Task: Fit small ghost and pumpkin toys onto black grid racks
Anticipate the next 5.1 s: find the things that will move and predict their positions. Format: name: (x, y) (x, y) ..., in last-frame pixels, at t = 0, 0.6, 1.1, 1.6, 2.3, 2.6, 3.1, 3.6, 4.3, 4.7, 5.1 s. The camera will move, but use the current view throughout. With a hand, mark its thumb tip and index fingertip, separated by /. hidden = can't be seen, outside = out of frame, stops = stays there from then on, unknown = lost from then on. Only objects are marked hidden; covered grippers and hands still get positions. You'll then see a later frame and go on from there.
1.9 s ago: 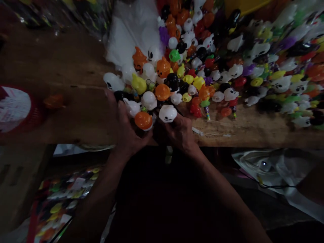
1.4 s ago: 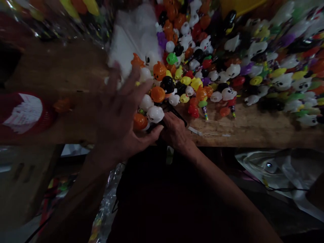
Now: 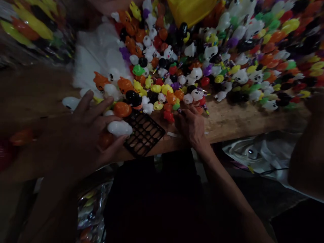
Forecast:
orange pumpkin toy with green collar: (172, 99) (157, 110) (152, 110) (143, 114) (140, 119) (140, 118) (133, 118) stops
white ghost toy with red collar: (197, 95) (197, 95) (197, 95) (197, 95) (197, 95) (197, 95) (197, 95) (196, 97) (154, 106) (187, 109) (217, 95)
left hand: (127, 134)/(123, 122) (126, 130)/(124, 121) (126, 132)/(125, 123) (132, 135)/(124, 119) (129, 130)/(118, 100) (140, 124)/(141, 109) (135, 120)/(135, 112) (139, 120)/(137, 113) (134, 122)/(134, 114) (137, 123)/(136, 112) unknown
right hand: (178, 113)/(179, 115) (155, 126)/(155, 130) (146, 125)/(146, 128) (142, 124)/(142, 127) (139, 126)/(141, 130) (141, 127)/(139, 129) (153, 126)/(149, 120) (204, 106)/(200, 110) (159, 124)/(158, 125) (196, 127)/(193, 122) (212, 113)/(214, 111)

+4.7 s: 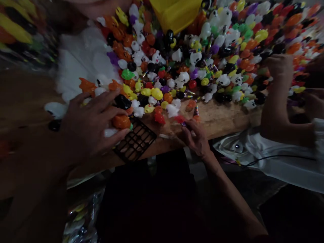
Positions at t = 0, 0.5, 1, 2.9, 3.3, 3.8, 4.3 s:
white ghost toy with red collar: (173, 111) (200, 97) (204, 81) (174, 110) (157, 128) (152, 128) (145, 125)
small orange toy with striped stem: (196, 119) (196, 119) (196, 119) (196, 119) (196, 119) (206, 117) (202, 111)
right hand: (182, 127)/(180, 123) (197, 113)/(199, 111) (196, 99)/(198, 100) (192, 121)/(185, 114) (167, 149)/(164, 143) (213, 114)/(208, 110) (207, 111)/(201, 110)

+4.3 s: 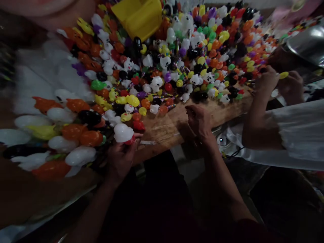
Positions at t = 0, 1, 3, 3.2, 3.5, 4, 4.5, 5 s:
white ghost toy with red collar: (124, 133) (116, 142) (110, 126) (101, 120) (102, 118) (104, 122) (105, 125) (107, 128)
small orange toy with striped stem: (181, 110) (168, 100) stops
left hand: (139, 140)/(140, 137) (132, 142)/(135, 138) (89, 145)/(86, 131) (88, 142)/(88, 129) (91, 145)/(87, 129) (83, 132)/(84, 116) (92, 127)/(95, 117) unknown
right hand: (186, 110)/(181, 110) (165, 109)/(162, 105) (116, 124)/(115, 123) (103, 122)/(105, 122) (103, 127)/(102, 128) (100, 127)/(99, 125) (104, 128)/(102, 126) (178, 69)/(179, 72)

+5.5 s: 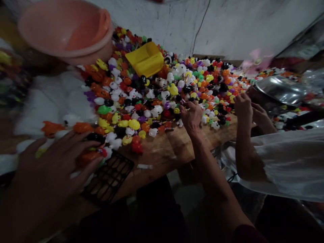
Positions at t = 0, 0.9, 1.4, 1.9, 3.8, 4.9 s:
yellow figure toy: (173, 90) (115, 148) (105, 153) (95, 152) (104, 143) (104, 143)
right hand: (180, 106)/(181, 107) (112, 157)/(114, 159) (108, 153)/(121, 158) (108, 153)/(109, 154) (182, 131)/(179, 125) (179, 120)/(178, 118)

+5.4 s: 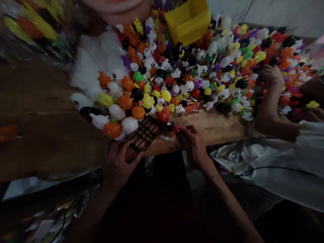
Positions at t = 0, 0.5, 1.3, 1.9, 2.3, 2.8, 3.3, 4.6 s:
black toy with red collar: (171, 126) (168, 122) (168, 122) (168, 122) (168, 122) (168, 122) (166, 118) hidden
small red pumpkin toy: hidden hidden (166, 78) (177, 125) (187, 124) (192, 119) (176, 113) (171, 127)
left hand: (141, 150)/(134, 142) (135, 154)/(129, 145) (137, 150)/(129, 141) (147, 154)/(150, 145) (152, 134)/(153, 123) (157, 122)/(162, 113) (159, 120)/(164, 113) (163, 108)/(165, 111)
right hand: (179, 132)/(177, 130) (173, 92)/(170, 95) (168, 78)/(174, 84) (187, 123)/(187, 125) (190, 130)/(189, 129) (191, 125)/(189, 120) (177, 117)/(175, 115) (170, 131)/(169, 128)

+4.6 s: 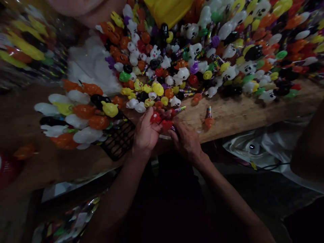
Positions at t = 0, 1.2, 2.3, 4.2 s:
small red pumpkin toy: (167, 125) (171, 127) (180, 111) hidden
red figure toy: (156, 118) (169, 122) (175, 108) hidden
left hand: (153, 105)/(156, 108) (168, 114)/(171, 117) (192, 114)/(181, 102) unknown
right hand: (166, 130)/(166, 126) (168, 130)/(167, 132) (189, 127)/(187, 121) unknown

